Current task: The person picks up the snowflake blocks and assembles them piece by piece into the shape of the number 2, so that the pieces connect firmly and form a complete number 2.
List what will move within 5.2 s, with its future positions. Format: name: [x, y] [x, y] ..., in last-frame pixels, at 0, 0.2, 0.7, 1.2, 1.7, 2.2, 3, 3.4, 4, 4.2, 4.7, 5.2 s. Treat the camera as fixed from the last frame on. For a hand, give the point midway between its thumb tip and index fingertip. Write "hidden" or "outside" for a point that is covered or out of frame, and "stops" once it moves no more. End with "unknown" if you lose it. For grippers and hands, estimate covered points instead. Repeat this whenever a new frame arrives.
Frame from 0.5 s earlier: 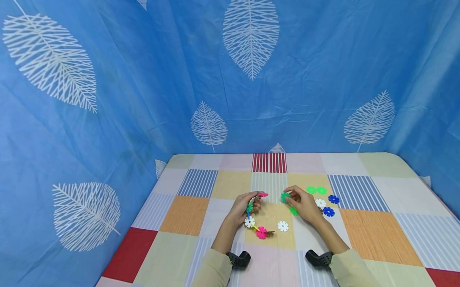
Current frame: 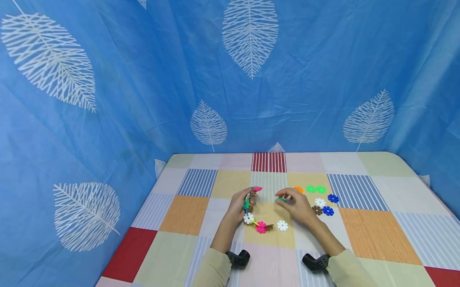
multicolored snowflake block chain: [247, 206] [240, 203] [241, 204] [241, 203] [246, 205] [246, 207] [248, 209] [250, 210] [245, 210] [251, 213] [255, 218] [255, 219]
dark green snowflake block: [283, 199] [280, 200] [280, 200] [280, 200] [280, 200] [279, 200] [271, 196] [272, 198] [262, 190] [258, 187] [259, 191] [260, 191]
brown snowflake block: [270, 226] [265, 216] [268, 213] [272, 209] [304, 198] [305, 200] stops
orange snowflake block: [299, 189] [299, 189] [299, 189] [299, 189] [299, 189] [299, 189] [299, 189] [299, 189] [296, 189] [297, 189] [274, 190] [269, 192]
left hand: [256, 189] [248, 185] [251, 187] [250, 188] [255, 189] [259, 191] [261, 195] [264, 197] [258, 191] [257, 190] [260, 194] [260, 195]
right hand: [277, 201] [266, 215] [261, 225] [270, 212] [299, 197] [282, 200] [272, 194] [273, 195] [300, 187] [300, 189] [277, 190] [272, 194]

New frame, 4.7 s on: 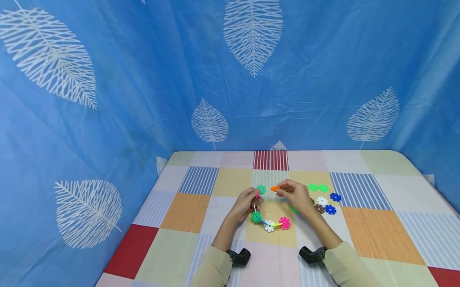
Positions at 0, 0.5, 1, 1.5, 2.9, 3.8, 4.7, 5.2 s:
multicolored snowflake block chain: [257, 217] [256, 218] [252, 219] [249, 219] [249, 221] stops
dark green snowflake block: [261, 190] [262, 190] [261, 193] [261, 195] [259, 196] stops
brown snowflake block: [309, 201] [309, 201] [309, 201] [309, 201] [276, 196] [271, 193] stops
orange snowflake block: [275, 189] [271, 191] [269, 190] [267, 194] [267, 195] stops
white snowflake block: [284, 224] [284, 224] [284, 224] [284, 224] [284, 224] [284, 224] [282, 196] [282, 197]
right hand: [279, 189] [273, 193] [272, 192] [271, 197] [279, 194] [281, 206] [285, 198] [286, 199]

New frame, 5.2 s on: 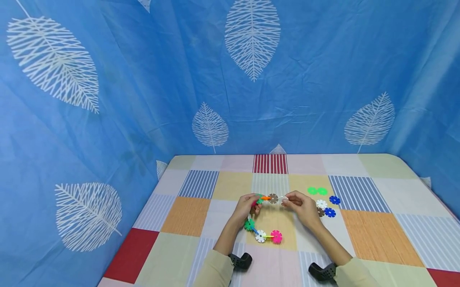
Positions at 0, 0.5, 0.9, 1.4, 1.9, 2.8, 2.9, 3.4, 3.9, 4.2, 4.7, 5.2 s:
light green snowflake block: hidden hidden [301, 213] [294, 204] [289, 201] stops
right hand: [286, 201] [282, 203] [296, 201] [295, 203] [293, 199] [290, 202] [289, 203] [289, 204] [289, 202] stops

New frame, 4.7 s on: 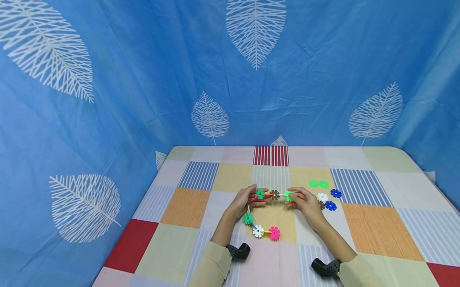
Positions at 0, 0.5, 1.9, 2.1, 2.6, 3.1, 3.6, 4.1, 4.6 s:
dark green snowflake block: [259, 194] [259, 194] [259, 193] [260, 195] [254, 211] [253, 211] [252, 212] [252, 213] hidden
brown snowflake block: [274, 195] [274, 194] [274, 194] [274, 195] [265, 208] [264, 205] [264, 207] [263, 209] hidden
orange snowflake block: [267, 195] [267, 195] [267, 195] [267, 195] [259, 206] [258, 206] hidden hidden hidden
white snowflake block: [281, 195] [281, 195] [282, 195] [282, 195] [271, 202] [271, 200] hidden hidden hidden
light green snowflake block: [288, 196] [288, 197] [288, 196] [288, 195] [279, 201] [277, 199] [278, 200] [279, 201] [278, 204]
light green snowflake block: [313, 183] [313, 183] [313, 183] [313, 183] [313, 183] [314, 183] [287, 196] [287, 198] [285, 203]
left hand: [264, 189] [263, 188] [263, 188] [263, 190] [270, 198] [274, 199] [275, 201] [276, 203] [276, 207]
right hand: [291, 193] [291, 194] [291, 193] [291, 193] [282, 196] [316, 184] [291, 196] [289, 200] [287, 205]

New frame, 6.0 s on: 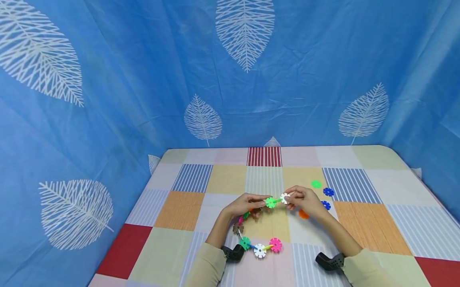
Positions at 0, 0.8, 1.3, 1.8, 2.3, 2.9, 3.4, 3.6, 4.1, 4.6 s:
multicolored snowflake block chain: [241, 221] [241, 222] [240, 222] [240, 223] [241, 222] [241, 221] [241, 220] [236, 219] [241, 196] [246, 186]
dark green snowflake block: [247, 215] [246, 216] [245, 217] [245, 217] [243, 214] [243, 214] [245, 214] [242, 212] [245, 195] [251, 185]
brown snowflake block: hidden hidden hidden [255, 214] [255, 212] [255, 211] [256, 204] [256, 201] [257, 194] [261, 190]
orange snowflake block: hidden [253, 212] [251, 212] [251, 210] [250, 210] [250, 209] [250, 209] [247, 209] [251, 193] [256, 186]
white snowflake block: hidden hidden hidden [263, 206] [263, 205] [262, 204] [263, 201] [261, 203] [264, 194] [268, 192]
orange snowflake block: [303, 214] [304, 214] [297, 196] [293, 197] [293, 197] [293, 196] [293, 192] [291, 199] [295, 200] [295, 201]
left hand: [270, 202] [270, 203] [269, 204] [268, 200] [263, 194] [266, 198] [268, 202] [265, 203] [250, 180] [236, 194]
right hand: [287, 197] [304, 211] [298, 197] [294, 200] [293, 201] [293, 200] [294, 194] [289, 202] stops

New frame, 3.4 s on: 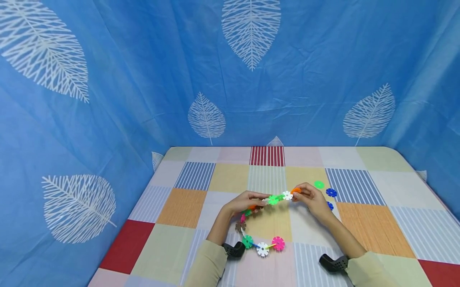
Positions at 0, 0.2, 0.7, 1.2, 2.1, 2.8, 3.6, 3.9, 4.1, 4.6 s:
multicolored snowflake block chain: [243, 218] [238, 217] [243, 195] [248, 184] [274, 176] stops
dark green snowflake block: [247, 212] [244, 211] [247, 193] [253, 183] [279, 181] stops
brown snowflake block: [258, 203] [258, 200] [259, 193] [264, 189] [277, 192] stops
orange snowflake block: [252, 207] [249, 208] [254, 191] [259, 185] [279, 186] stops
white snowflake block: [266, 200] [263, 202] [267, 193] [270, 192] [276, 196] stops
light green snowflake block: [280, 197] [278, 203] [279, 198] [282, 200] [272, 209] [266, 205] [266, 205] [267, 205] hidden hidden
white snowflake block: [287, 195] [285, 203] [286, 199] [287, 205] [270, 214] [263, 210] stops
orange snowflake block: [296, 191] [293, 199] [297, 199] [297, 200] [289, 211] [278, 209] [276, 210] [276, 210] stops
left hand: [271, 201] [268, 202] [253, 179] [239, 192] [244, 181] [265, 209] [259, 212] [261, 211] [266, 210] [266, 210]
right hand: [296, 194] [292, 201] [292, 201] [292, 203] [281, 212] [277, 211] stops

